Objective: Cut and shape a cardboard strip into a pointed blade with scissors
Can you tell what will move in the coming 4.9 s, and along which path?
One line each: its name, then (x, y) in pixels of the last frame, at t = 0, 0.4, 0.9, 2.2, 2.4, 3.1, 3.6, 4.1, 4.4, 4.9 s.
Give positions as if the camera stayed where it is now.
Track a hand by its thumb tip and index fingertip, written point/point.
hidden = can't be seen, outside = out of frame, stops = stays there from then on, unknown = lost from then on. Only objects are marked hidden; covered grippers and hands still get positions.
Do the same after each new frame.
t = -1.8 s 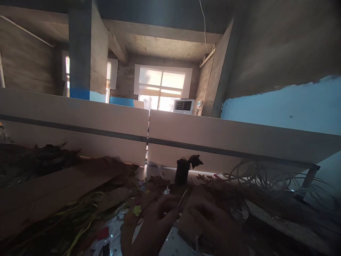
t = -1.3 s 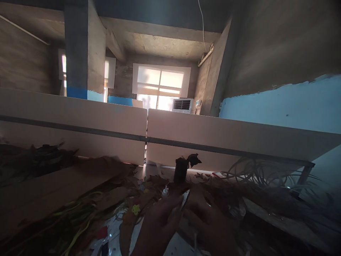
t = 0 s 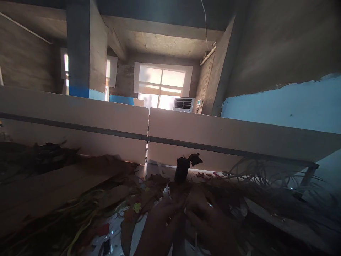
left hand: (182, 212)/(189, 215) (178, 213)/(191, 215) (180, 217)/(186, 226) (175, 215)/(185, 223) (174, 217)/(185, 223) (176, 215)/(183, 226) (182, 217)/(194, 222) (183, 215)/(190, 214) (183, 215)/(183, 211) (185, 217)/(184, 212)
right hand: (189, 209)/(189, 211) (189, 209)/(188, 211) (188, 211)/(188, 216) (185, 214)/(184, 220) (185, 214)/(184, 221) (188, 214)/(185, 220) (186, 212)/(188, 220) stops

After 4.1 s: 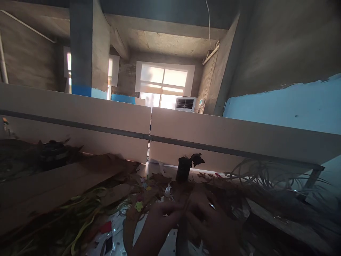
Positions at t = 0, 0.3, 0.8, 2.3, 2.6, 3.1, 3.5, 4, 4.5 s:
left hand: (186, 214)/(193, 213) (186, 214)/(186, 210) (188, 216)/(187, 211) (186, 210)/(185, 210) (187, 209)/(184, 209) (187, 212)/(186, 212) (188, 214)/(188, 214) (187, 210)/(185, 217) (179, 201)/(183, 204)
right hand: (189, 211)/(191, 220) (189, 212)/(190, 220) (188, 209)/(191, 219) (189, 209)/(188, 217) (188, 211)/(190, 212) (190, 212)/(191, 209) (191, 210)/(191, 216) (198, 209)/(198, 212) (206, 204)/(206, 210)

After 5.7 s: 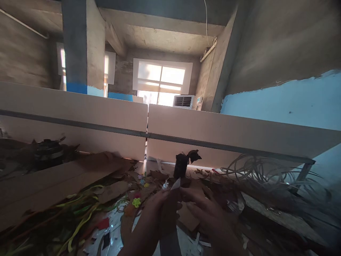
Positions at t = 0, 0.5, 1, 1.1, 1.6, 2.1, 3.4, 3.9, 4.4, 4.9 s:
pointed cardboard strip: (169, 217) (173, 210) (177, 210) (176, 210) (177, 211) (176, 217) (178, 220) (179, 219) (179, 220) (176, 222)
left hand: (172, 193)/(179, 190) (181, 200)/(185, 189) (182, 202)/(187, 193) (182, 203)/(187, 193) (183, 205)/(187, 192) (182, 203)/(190, 200) (180, 209)/(188, 216) (181, 210)/(189, 216) (181, 212)/(191, 216) (178, 211)/(188, 219)
right hand: (187, 200)/(177, 190) (188, 197)/(186, 198) (187, 199)/(185, 199) (187, 200)/(185, 200) (188, 201)/(186, 205) (187, 203)/(185, 208) (187, 209)/(189, 220) stops

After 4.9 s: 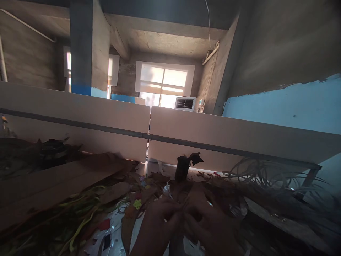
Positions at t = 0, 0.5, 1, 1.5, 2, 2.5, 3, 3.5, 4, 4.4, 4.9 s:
pointed cardboard strip: (178, 224) (178, 224) (179, 224) (180, 224) (180, 224) (181, 224) (180, 222) (178, 219) (176, 214) (179, 214) (179, 217)
left hand: (179, 213)/(190, 222) (177, 213)/(187, 225) (178, 214)/(188, 225) (178, 215)/(187, 224) (184, 212)/(186, 210) (184, 215)/(182, 210) (187, 215)/(185, 209) (181, 210)/(183, 207) (182, 206)/(184, 201) (180, 208)/(188, 197) (180, 207)/(188, 198)
right hand: (187, 213)/(189, 224) (189, 214)/(188, 222) (188, 213)/(189, 222) (187, 212)/(190, 223) (188, 211)/(189, 220) (187, 211)/(192, 221) (189, 212)/(192, 220) (202, 201)/(203, 208) (194, 204)/(191, 205) (191, 203)/(188, 207) (190, 204)/(188, 207)

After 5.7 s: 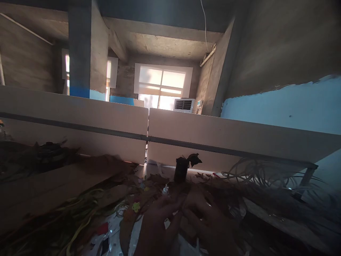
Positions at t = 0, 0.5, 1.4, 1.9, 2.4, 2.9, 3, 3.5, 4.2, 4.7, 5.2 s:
pointed cardboard strip: (177, 223) (176, 225) (176, 226) (177, 226) (177, 225) (177, 226) (176, 226) (176, 225) (180, 229) stops
left hand: (178, 213)/(186, 206) (176, 214)/(184, 206) (175, 216)/(183, 204) (176, 215)/(184, 204) (177, 216)/(186, 207) (178, 217)/(186, 209) (178, 217)/(186, 208) (178, 216)/(186, 209) (174, 215)/(182, 214) (173, 216)/(184, 217) (174, 215)/(183, 218)

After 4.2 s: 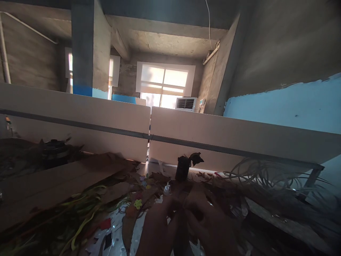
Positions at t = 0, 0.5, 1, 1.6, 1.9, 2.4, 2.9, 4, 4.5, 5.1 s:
right hand: (186, 208)/(189, 218) (186, 208)/(187, 216) (184, 207)/(187, 218) (185, 210)/(184, 216) (184, 211)/(182, 214) (184, 212)/(182, 210) (184, 212)/(185, 210) (187, 211)/(188, 212) stops

